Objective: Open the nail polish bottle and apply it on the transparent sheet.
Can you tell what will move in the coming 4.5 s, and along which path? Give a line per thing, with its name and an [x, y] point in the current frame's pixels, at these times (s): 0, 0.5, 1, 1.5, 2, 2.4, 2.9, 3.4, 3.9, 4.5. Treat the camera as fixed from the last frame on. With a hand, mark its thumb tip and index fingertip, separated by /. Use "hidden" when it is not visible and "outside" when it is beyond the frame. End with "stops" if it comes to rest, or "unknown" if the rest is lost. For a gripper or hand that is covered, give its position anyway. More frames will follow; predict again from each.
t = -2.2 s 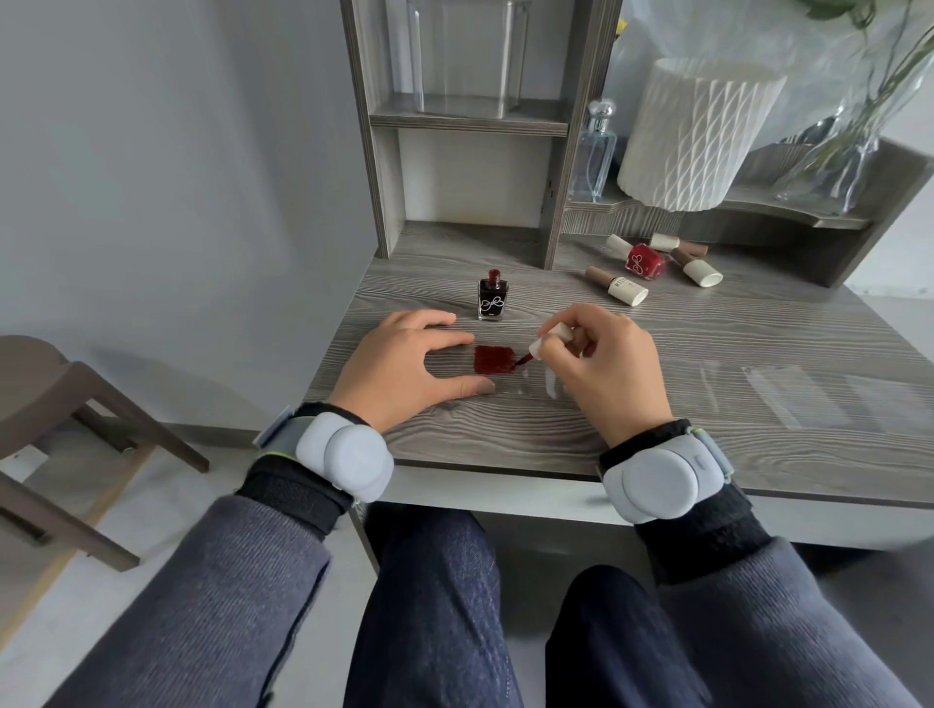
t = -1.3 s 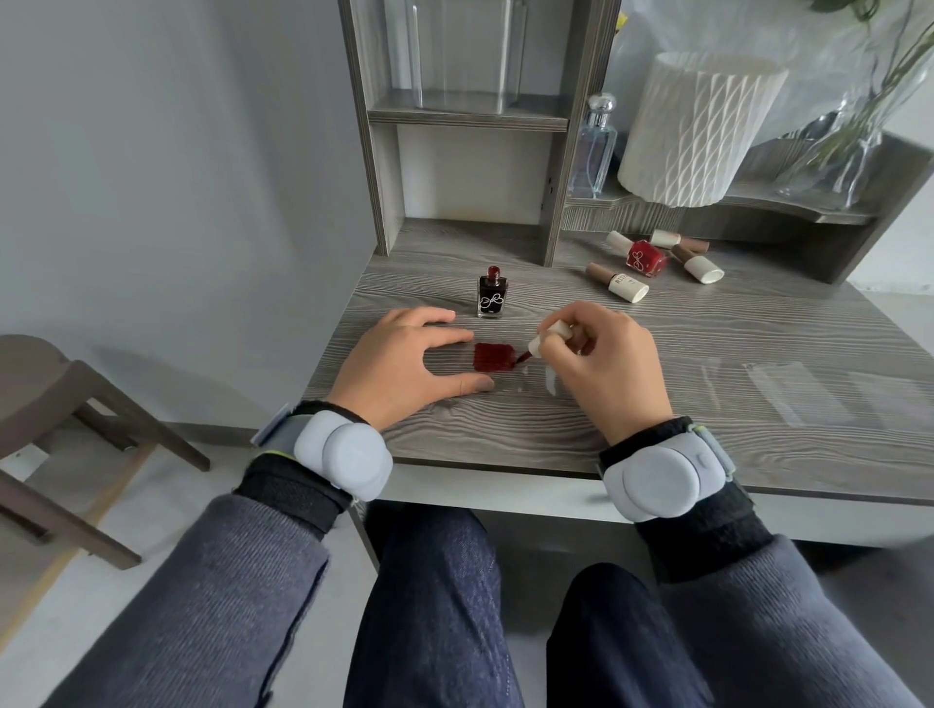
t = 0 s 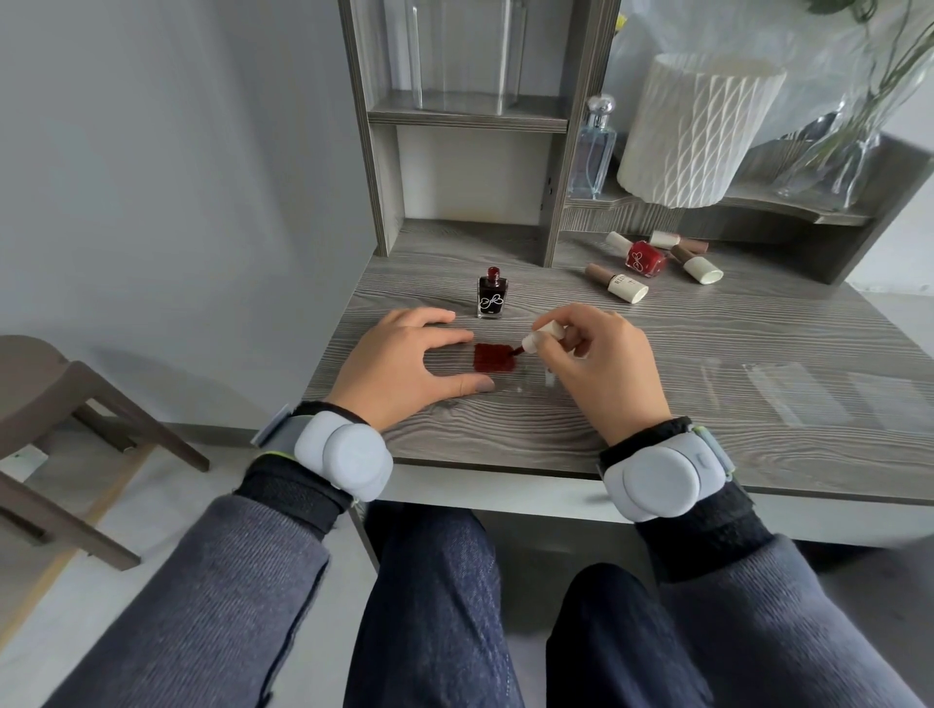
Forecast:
dark red nail polish bottle: [492, 296] [492, 296] [492, 296] [492, 296] [492, 296] [492, 289] [470, 292] [470, 297] [484, 304] [488, 308]
white nail polish brush cap: [541, 337] [545, 340] [547, 340] [557, 327] [566, 315] [578, 302] [566, 286] [557, 296] [543, 304] [531, 308]
left hand: [491, 379]/[477, 329] [492, 379]/[478, 329] [492, 379]/[476, 329] [494, 373]/[477, 328] [469, 322]/[455, 277] [506, 307]/[484, 272] [478, 303]/[476, 271] [468, 311]/[474, 272] [483, 319]/[494, 278] [495, 321]/[500, 285]
right hand: [535, 333]/[532, 337] [546, 331]/[537, 339] [551, 331]/[539, 339] [559, 320]/[548, 325] [569, 308]/[560, 311] [573, 294]/[575, 297] [567, 297]/[567, 280] [559, 305]/[559, 292] [542, 313]/[544, 296] [548, 293]/[546, 302]

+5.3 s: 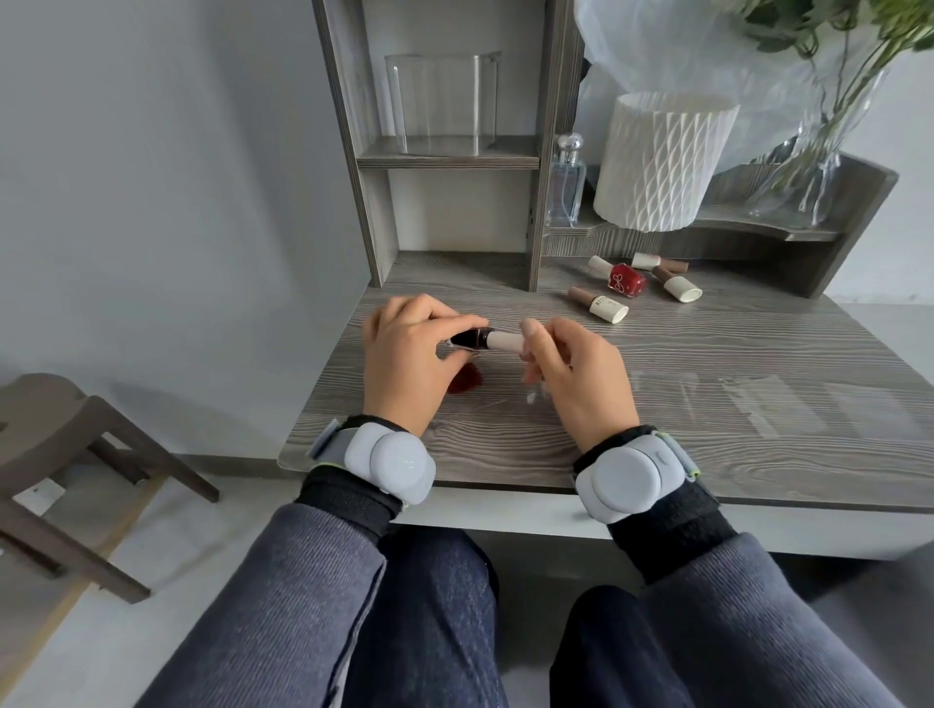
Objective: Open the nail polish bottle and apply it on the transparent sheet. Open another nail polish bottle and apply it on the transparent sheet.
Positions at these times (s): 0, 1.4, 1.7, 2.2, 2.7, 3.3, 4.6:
dark red nail polish bottle: [468, 339] [466, 339] [467, 342] [432, 321] [436, 327] stops
white nail polish brush cap: [506, 342] [506, 340] [505, 340] [431, 294] stops
left hand: [473, 345]/[480, 317] [476, 348]/[480, 317] [478, 348]/[479, 319] [441, 327]/[432, 314] [441, 332]/[437, 320] [411, 317]/[406, 321] [605, 271]/[597, 305]
right hand: [517, 323]/[525, 351] [513, 345]/[519, 340] [513, 337]/[523, 338] [510, 363]/[495, 353] [497, 384]/[492, 387] [474, 430]/[459, 413] [597, 311]/[596, 292]

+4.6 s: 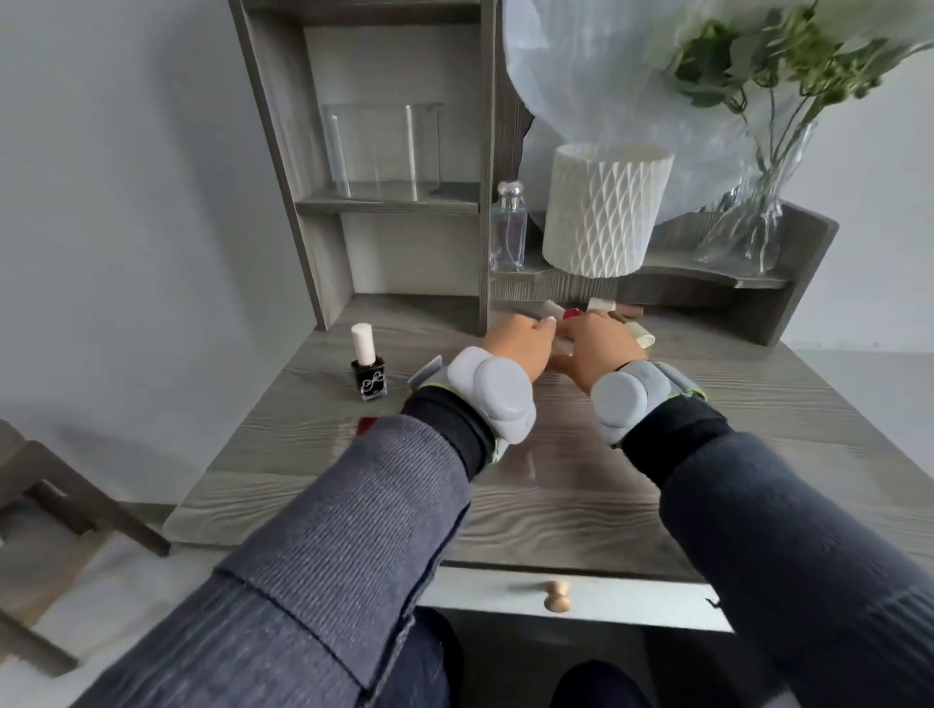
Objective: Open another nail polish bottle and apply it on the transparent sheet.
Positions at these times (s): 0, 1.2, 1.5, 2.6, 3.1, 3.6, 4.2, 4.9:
cream nail polish bottle: hidden [528, 369] [535, 356] [517, 383] [516, 380] [506, 381] [503, 385] [506, 390]
pinkish-brown nail polish brush cap: hidden [511, 341] [523, 323] [553, 367] [550, 363] [542, 373] [542, 374] [536, 379]
left hand: [545, 318]/[541, 352] [483, 334]/[461, 320] [519, 353]/[506, 334] [538, 387]/[518, 373] [543, 379]/[532, 365] [530, 385]/[517, 371] [530, 386]/[518, 373] [525, 393]/[518, 382]
right hand: [545, 358]/[547, 338] [523, 365]/[515, 359] [536, 356]/[542, 353] [536, 351]/[572, 378] [546, 355]/[555, 362] [546, 352]/[565, 370] [551, 342]/[563, 378] [533, 357]/[560, 367]

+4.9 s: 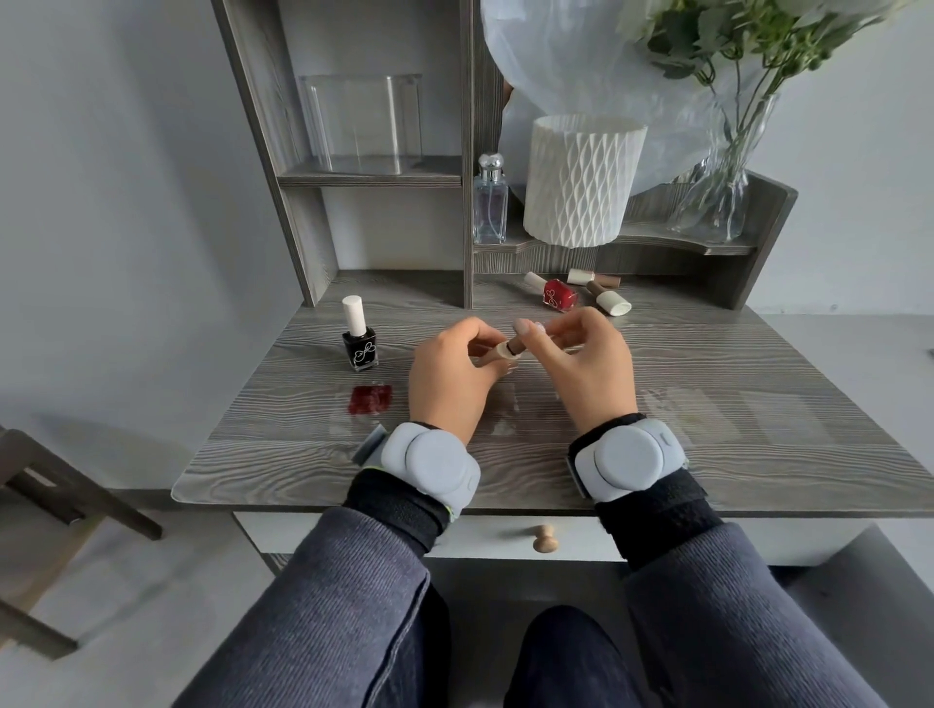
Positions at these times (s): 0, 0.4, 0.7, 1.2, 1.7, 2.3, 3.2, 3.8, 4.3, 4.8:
pinkish-brown nail polish brush cap: [521, 343] [532, 332] [539, 327] [548, 326] [550, 344] [512, 375] [506, 382] stops
left hand: [511, 357]/[504, 346] [513, 358]/[505, 346] [510, 353]/[501, 345] [489, 350]/[481, 331] [462, 371]/[461, 368] [490, 413]/[478, 381] [489, 413]/[480, 378] [491, 414]/[477, 378] [496, 422]/[478, 378] [498, 424]/[476, 381]
right hand: [518, 321]/[543, 331] [537, 319]/[541, 327] [544, 314]/[549, 321] [553, 319]/[558, 320] [551, 318]/[548, 328] [513, 363]/[520, 373] [504, 374]/[510, 377] stops

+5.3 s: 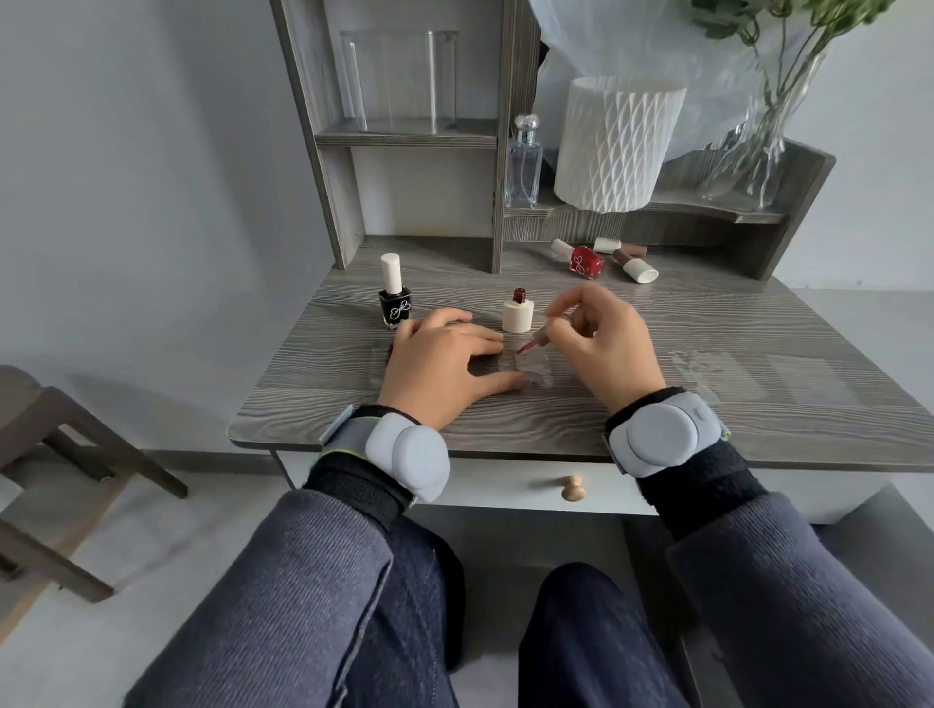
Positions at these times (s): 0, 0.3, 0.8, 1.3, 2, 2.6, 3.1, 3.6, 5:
pinkish-brown nail polish brush cap: [547, 334] [538, 346] [537, 344] [534, 340] [548, 344] [553, 340] [549, 334] [530, 351] [531, 346]
right hand: [548, 326]/[547, 322] [538, 327]/[544, 338] [536, 328]/[545, 336] [533, 328]/[542, 335] [551, 328]/[558, 334] [556, 322]/[563, 331] [552, 316]/[559, 329] [535, 338]/[536, 344] [536, 333]/[538, 342]

